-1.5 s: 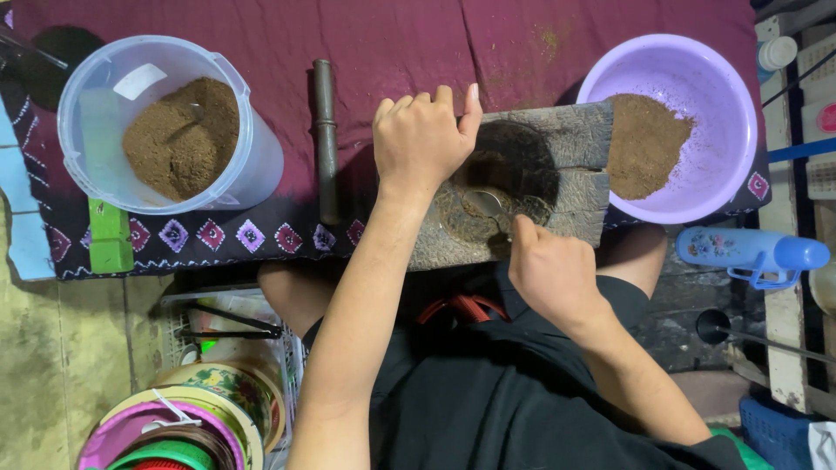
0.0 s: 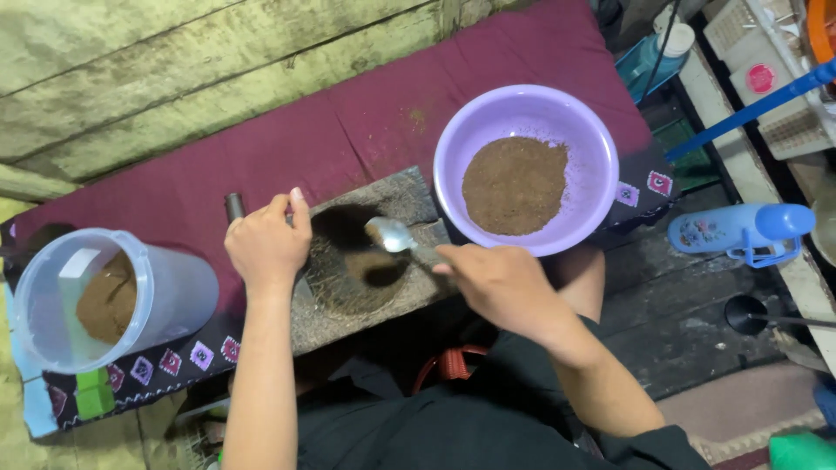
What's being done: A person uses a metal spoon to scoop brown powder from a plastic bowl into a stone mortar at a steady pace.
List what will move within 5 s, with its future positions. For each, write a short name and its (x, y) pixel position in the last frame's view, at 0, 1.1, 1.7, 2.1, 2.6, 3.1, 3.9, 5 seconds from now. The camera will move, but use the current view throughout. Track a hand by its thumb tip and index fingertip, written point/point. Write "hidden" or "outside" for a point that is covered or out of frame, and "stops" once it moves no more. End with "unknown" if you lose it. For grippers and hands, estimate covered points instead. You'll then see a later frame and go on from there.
metal spoon: (408, 249) (385, 270) (368, 257) (358, 259) (354, 255) (350, 251) (363, 249) (328, 274)
right hand: (443, 265)/(439, 253) (426, 271)/(417, 274) (377, 258)/(382, 251) (362, 255)/(363, 253) (362, 260)/(360, 257) (373, 261)/(365, 270) (373, 244)/(377, 239) (342, 283)/(326, 273)

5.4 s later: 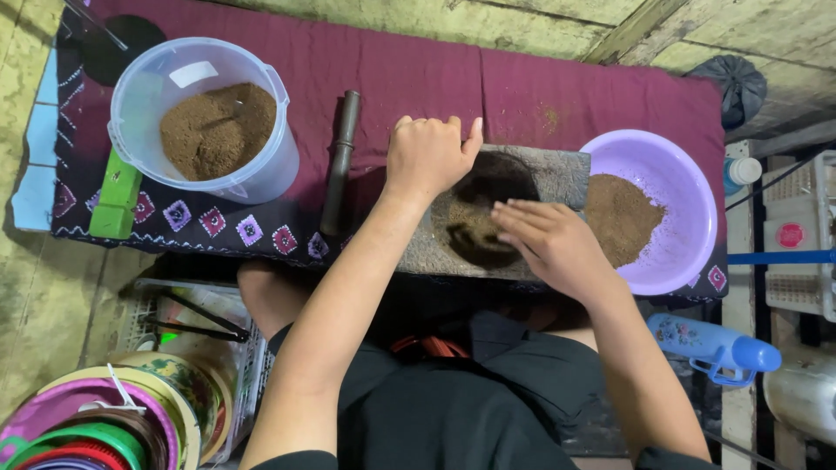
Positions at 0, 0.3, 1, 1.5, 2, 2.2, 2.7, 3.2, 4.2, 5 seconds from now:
metal spoon: (491, 209) (470, 222) (510, 217) (505, 231) (504, 235) (501, 219) (484, 214) (518, 227) (502, 239) (475, 247)
right hand: (498, 236)/(487, 215) (477, 244)/(464, 227) (522, 232)/(512, 213) (514, 249)/(508, 239) (509, 251)/(500, 235) (512, 236)/(507, 225) (500, 231)/(488, 221) (530, 235)/(524, 228) (512, 249)/(506, 244) (482, 255)/(480, 255)

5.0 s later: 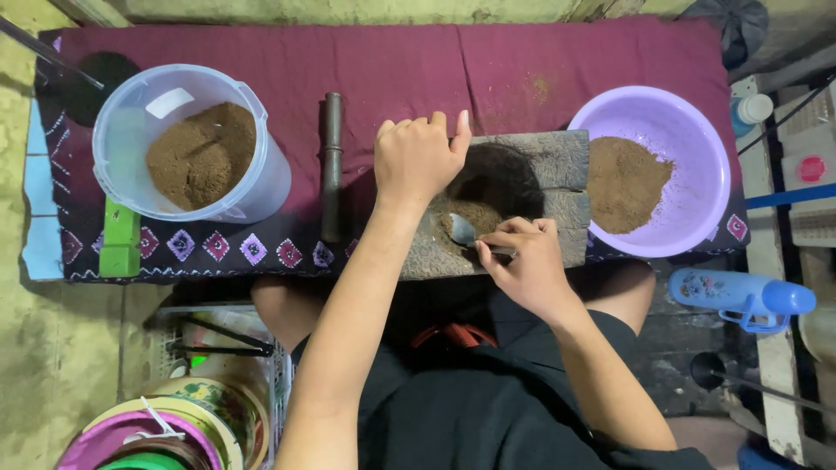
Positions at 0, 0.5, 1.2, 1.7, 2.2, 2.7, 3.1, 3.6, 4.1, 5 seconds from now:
metal spoon: (475, 239) (548, 223) (698, 209) (637, 229) (658, 205) (628, 208) (689, 204) (544, 186) (491, 170) (473, 177)
left hand: (465, 121)/(438, 134) (465, 118)/(437, 133) (454, 116)/(433, 132) (454, 114)/(433, 131) (455, 114)/(434, 131) (455, 116)/(432, 134) (460, 115)/(436, 132) (465, 110)/(432, 139) stops
right hand: (484, 246)/(482, 246) (564, 228)/(564, 225) (711, 212)/(713, 210) (638, 235)/(652, 230) (658, 223)/(655, 223) (637, 234)/(637, 235) (706, 226)/(695, 226) (564, 211)/(571, 210) (545, 184)/(529, 182) (536, 181)/(495, 165)

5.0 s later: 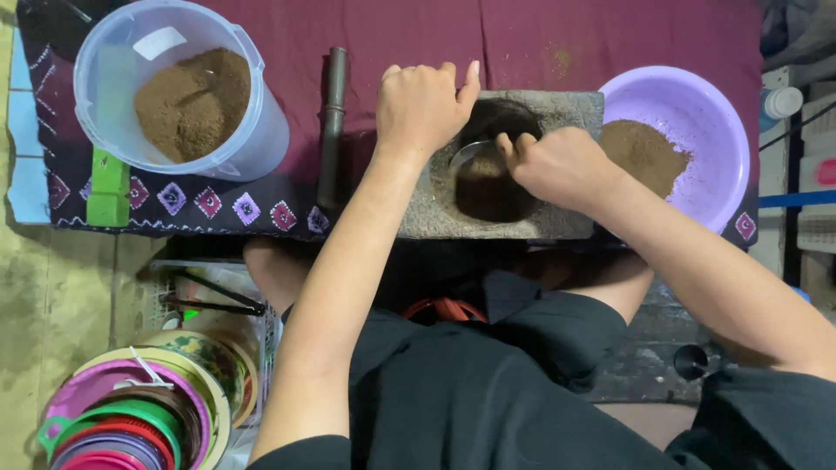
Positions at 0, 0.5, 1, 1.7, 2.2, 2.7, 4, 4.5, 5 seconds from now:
metal spoon: (478, 146) (495, 148) (491, 158) (486, 184) (502, 192) (490, 206) (684, 159) (628, 171) (626, 167)
left hand: (476, 66)/(439, 98) (476, 71)/(440, 102) (478, 75)/(441, 103) (477, 80)/(442, 108) (476, 86)/(444, 110) (478, 80)/(444, 110) (464, 82)/(442, 101) (465, 80)/(441, 100) (466, 73)/(438, 102)
right hand: (543, 156)/(502, 136) (563, 157)/(518, 138) (553, 177)/(513, 147) (554, 188)/(501, 171) (564, 193)/(518, 175) (542, 212)/(530, 214) (694, 195)/(690, 179) (637, 194)/(631, 191) (642, 184)/(626, 181)

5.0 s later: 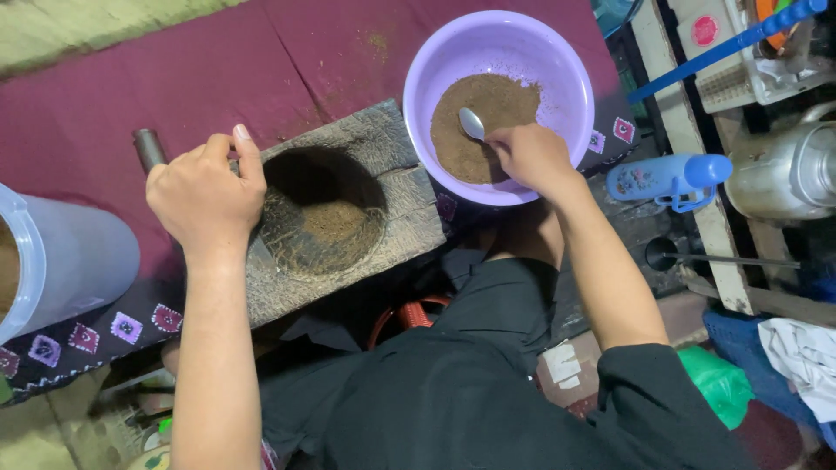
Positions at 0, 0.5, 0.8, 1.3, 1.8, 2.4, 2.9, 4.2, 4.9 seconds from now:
metal spoon: (479, 129) (472, 129) (509, 98) (475, 145) (510, 118) (427, 150) (319, 187) (324, 185) (346, 209)
right hand: (500, 141)/(488, 141) (497, 141)/(484, 138) (518, 126)/(512, 122) (506, 160)/(499, 158) (527, 152)/(523, 141) (470, 165)/(466, 153) (373, 189)/(332, 172) (380, 170)/(336, 168) (392, 175)/(344, 184)

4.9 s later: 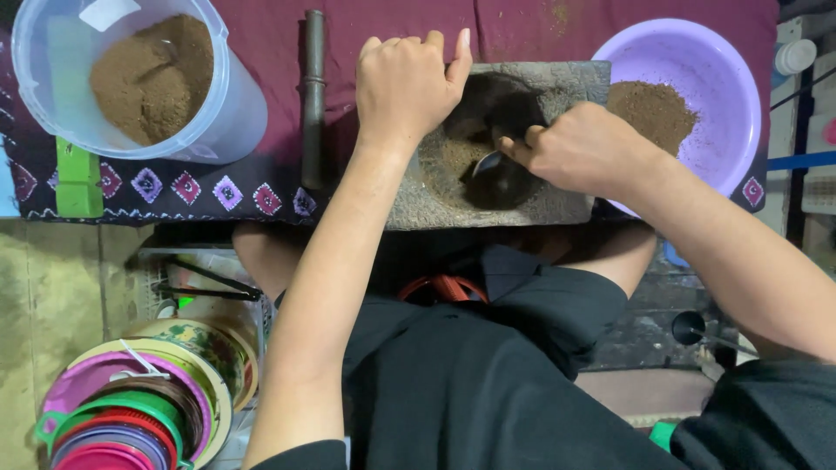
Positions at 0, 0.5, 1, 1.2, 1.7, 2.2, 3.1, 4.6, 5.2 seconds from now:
metal spoon: (491, 161) (505, 151) (480, 139) (488, 162) (488, 161) (494, 158) (467, 180) (689, 122) (639, 135)
right hand: (555, 144)/(501, 136) (559, 150)/(516, 131) (528, 157)/(502, 132) (532, 163)/(507, 148) (547, 156)/(501, 133) (529, 164)/(525, 156) (508, 188)/(505, 185) (696, 164)/(695, 136) (650, 155)/(639, 147)

